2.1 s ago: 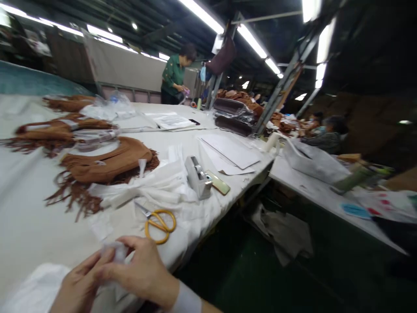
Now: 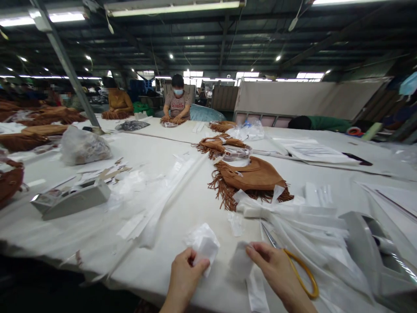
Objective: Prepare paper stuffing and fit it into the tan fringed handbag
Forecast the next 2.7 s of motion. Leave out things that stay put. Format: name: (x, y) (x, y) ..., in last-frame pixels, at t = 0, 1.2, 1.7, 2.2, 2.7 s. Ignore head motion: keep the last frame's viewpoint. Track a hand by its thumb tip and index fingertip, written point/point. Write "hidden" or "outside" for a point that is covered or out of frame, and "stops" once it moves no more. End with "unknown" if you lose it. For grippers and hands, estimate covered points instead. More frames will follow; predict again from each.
left hand: (204, 259)/(198, 264) (198, 246)/(199, 233) (185, 229)/(187, 226) (188, 224)/(197, 222) (201, 243)/(199, 218)
right hand: (245, 246)/(244, 251) (210, 240)/(199, 222) (210, 241)/(204, 238) (212, 244)/(201, 217) (209, 247)/(206, 228)

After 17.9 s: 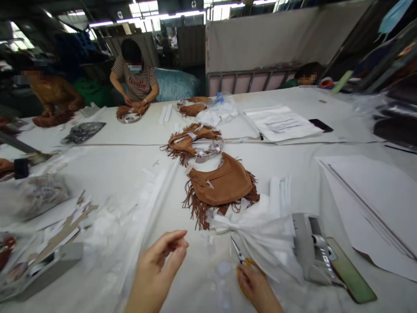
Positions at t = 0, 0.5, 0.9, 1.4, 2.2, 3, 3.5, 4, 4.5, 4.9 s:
small bunch of white paper pieces: hidden (208, 244) (196, 251) (211, 290) (207, 272) (202, 276) (201, 276) (215, 283) (216, 285) (210, 285)
left hand: (174, 245)/(172, 238) (207, 247)/(206, 238) (198, 249)/(196, 246) (208, 295)/(214, 292) (207, 271)/(208, 270) (203, 272)/(201, 278) (204, 272)/(201, 277) (221, 286)/(221, 286) (219, 281)/(219, 286) (212, 279)/(209, 282)
right hand: (240, 275)/(234, 267) (229, 267)/(221, 263) (227, 262)/(225, 269) (237, 310)/outside (235, 279)/(234, 287) (226, 303)/(224, 301) (224, 281)/(227, 291) (219, 282)/(222, 293) (221, 285)/(223, 278) (228, 274)/(228, 269)

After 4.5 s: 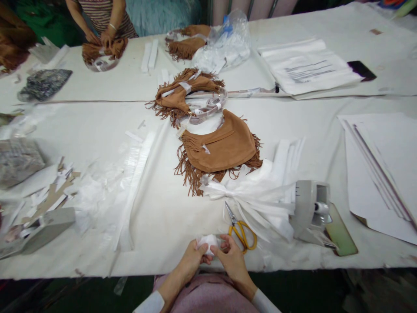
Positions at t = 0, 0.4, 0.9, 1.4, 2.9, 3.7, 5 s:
small bunch of white paper pieces: (208, 244) (203, 242) (199, 243) (206, 244) (222, 265) (236, 264) outside
left hand: (211, 242)/(212, 244) (205, 238)/(203, 240) (202, 239)/(200, 240) (208, 243)/(206, 237) (231, 265)/(228, 269) (237, 250)/(232, 258) outside/(333, 310)
right hand: (213, 245)/(216, 238) (221, 235)/(221, 230) (221, 236)/(219, 229) (211, 240)/(212, 248) (228, 265)/(230, 265) (240, 268)/(236, 273) (351, 311)/(325, 303)

